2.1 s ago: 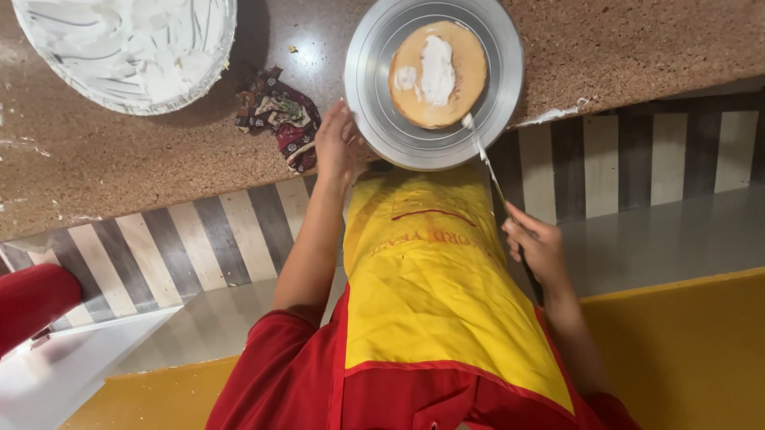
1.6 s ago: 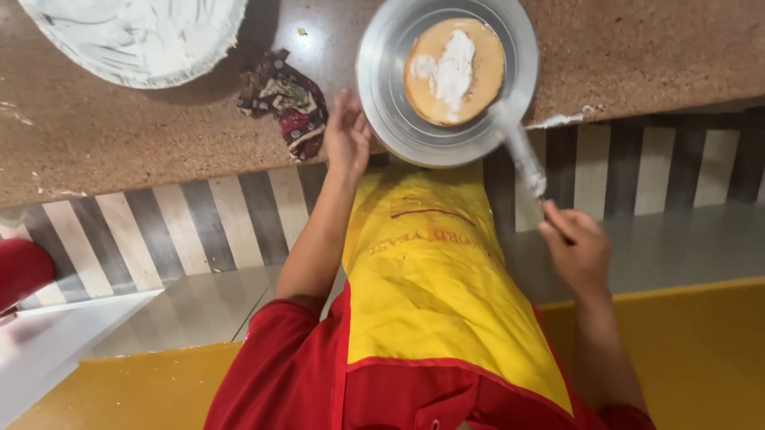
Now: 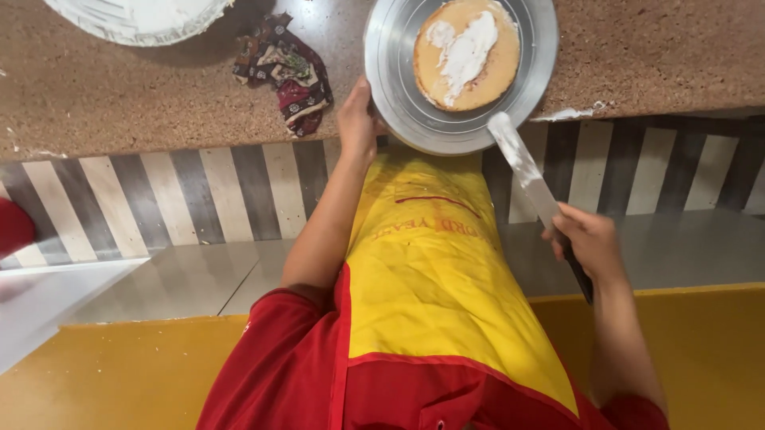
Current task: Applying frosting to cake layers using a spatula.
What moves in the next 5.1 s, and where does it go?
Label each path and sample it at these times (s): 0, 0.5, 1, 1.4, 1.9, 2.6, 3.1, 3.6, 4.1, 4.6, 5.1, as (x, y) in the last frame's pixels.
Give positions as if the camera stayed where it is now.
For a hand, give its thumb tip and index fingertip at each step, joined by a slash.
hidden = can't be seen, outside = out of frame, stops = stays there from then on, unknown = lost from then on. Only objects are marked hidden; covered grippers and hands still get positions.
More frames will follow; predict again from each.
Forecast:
black-handled metal icing spatula: (544, 203) (505, 172) (541, 218) (518, 214) (546, 200) (486, 159) (479, 160) (521, 209) (504, 199) (459, 171) (413, 145)
round metal cake turntable: (460, 62) (463, 57) (491, 71) (484, 73) (470, 73) (440, 56) (453, 49) (478, 64) (454, 64) (478, 62) (478, 62)
small round layered sponge cake: (466, 54) (466, 47) (490, 65) (482, 69) (472, 68) (453, 47) (463, 42) (480, 56) (458, 58) (490, 62) (490, 62)
maroon patterned cloth: (287, 72) (287, 72) (287, 72) (287, 72) (287, 72) (287, 72) (287, 72) (287, 72) (287, 72) (310, 76) (321, 91)
left hand: (363, 83)/(375, 71) (367, 78)/(376, 66) (396, 100)/(403, 104) (384, 132)/(394, 139) (380, 114)/(393, 111) (348, 74)/(358, 60) (358, 66)/(368, 54) (395, 150)/(400, 147) (348, 73)/(355, 63) (282, 101)/(282, 96) (269, 103)/(293, 89)
right hand: (558, 218)/(548, 203) (512, 181)/(503, 169) (553, 231)/(552, 216) (528, 227)/(524, 210) (555, 215)/(550, 198) (495, 172)/(491, 158) (491, 179)/(487, 166) (541, 221)/(538, 208) (517, 214)/(511, 199) (476, 185)/(469, 171) (428, 165)/(424, 145)

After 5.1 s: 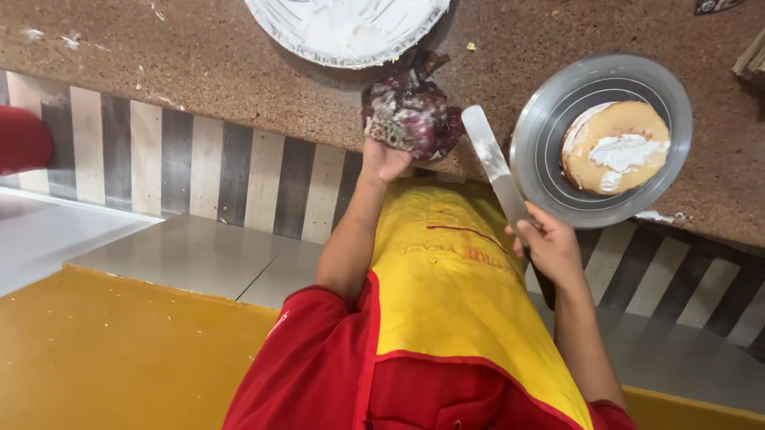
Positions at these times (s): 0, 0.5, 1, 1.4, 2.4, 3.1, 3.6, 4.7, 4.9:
black-handled metal icing spatula: (509, 198) (440, 166) (561, 223) (512, 42) (677, 276) (468, 144) (403, 134) (604, 224) (519, 156)
maroon patterned cloth: (410, 115) (407, 104) (442, 131) stops
left hand: (377, 115)/(401, 109) (421, 107)/(418, 98) (364, 98)/(365, 96) (328, 81)/(315, 55) (409, 139)/(414, 135) (313, 114)/(313, 95) (324, 124)/(318, 80) (349, 133)/(338, 101) (367, 141)/(357, 110)
right hand: (521, 221)/(518, 201) (449, 184)/(449, 180) (573, 247)/(574, 228) (501, 48)/(500, 41) (625, 289)/(654, 275) (483, 173)/(479, 147) (409, 146)/(411, 134) (591, 256)/(603, 239) (543, 182)/(533, 158)

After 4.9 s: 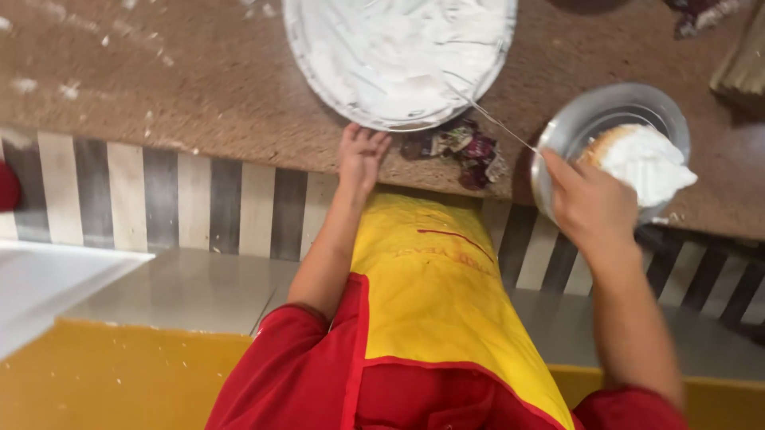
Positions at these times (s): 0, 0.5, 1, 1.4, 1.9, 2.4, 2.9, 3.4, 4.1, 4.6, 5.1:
black-handled metal icing spatula: (535, 150) (468, 163) (590, 222) (567, 242) (548, 237) (576, 249) (576, 249) (549, 240) (550, 235) stops
round metal cake turntable: (611, 155) (611, 155) (550, 131) (558, 136) (558, 136) (557, 140) (561, 144) (550, 142) (554, 152) (570, 165) (562, 163)
small round layered sponge cake: (633, 165) (633, 165) (561, 134) (570, 140) (572, 136) (573, 142) (579, 144) (566, 142) (572, 152) (586, 166) (574, 162)
left hand: (375, 146)/(362, 115) (385, 137)/(381, 113) (469, 136)/(467, 120) (473, 166)/(476, 160) (468, 148)/(472, 149) (461, 150)/(461, 156) (468, 154)/(473, 159) (433, 68)/(436, 76) (438, 197)/(436, 202) (456, 225)/(453, 227) (450, 190)/(446, 195)
right hand: (560, 174)/(550, 152) (478, 166)/(467, 160) (563, 251)/(592, 243) (548, 261)/(567, 247) (534, 265)/(551, 253) (550, 263)/(570, 252) (556, 259)/(574, 247) (541, 258)/(558, 244) (530, 251)/(551, 238) stops

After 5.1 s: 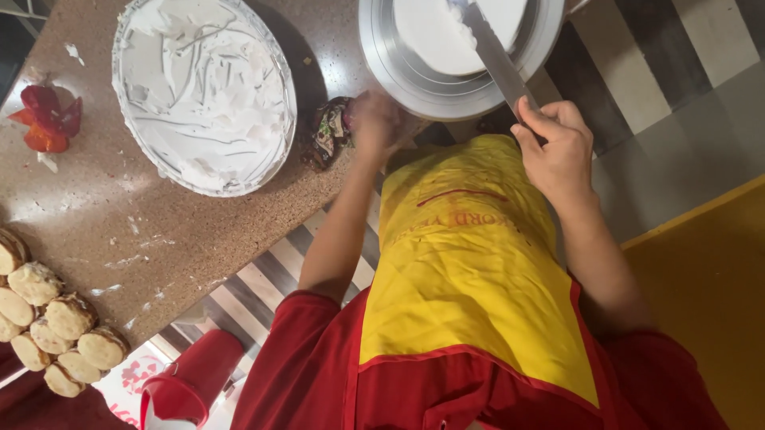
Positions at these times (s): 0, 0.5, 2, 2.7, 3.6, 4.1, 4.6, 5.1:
black-handled metal icing spatula: (519, 96) (504, 102) (257, 96) outside outside outside outside (203, 85)
round metal cake turntable: (461, 24) (448, 25) (312, 68) (327, 22) (336, 17) (330, 19) (316, 33) (278, 109)
small round layered sponge cake: (460, 16) (447, 15) (315, 52) (331, 11) (336, 9) (324, 12) (303, 33) (276, 100)
left hand: (427, 131)/(431, 136) (446, 158)/(455, 155) (271, 163)/(255, 153) (407, 69)/(413, 40) (431, 80)/(435, 63) (441, 82)/(443, 54) (403, 53)/(417, 39) (297, 162)/(288, 153)
right hand: (514, 128)/(520, 100) (503, 135)/(506, 107) (249, 91)/(256, 92) outside outside outside outside (208, 81)/(203, 86)

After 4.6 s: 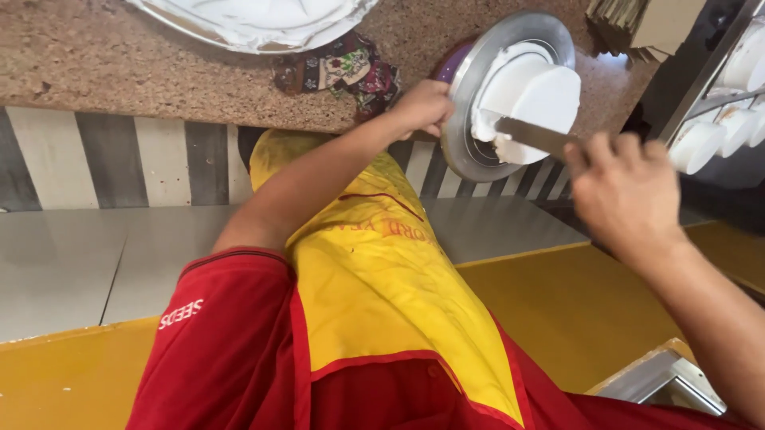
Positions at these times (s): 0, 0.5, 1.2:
black-handled metal icing spatula: (571, 147) outside (538, 64)
round metal cake turntable: (507, 96) (471, 134) (509, 112)
small round layered sponge cake: (532, 110) (497, 141) (534, 125)
left hand: (447, 112)/(452, 107) (276, 91)/(247, 54) (450, 142)/(453, 133)
right hand: (584, 161)/(580, 145) outside (560, 76)/(552, 59)

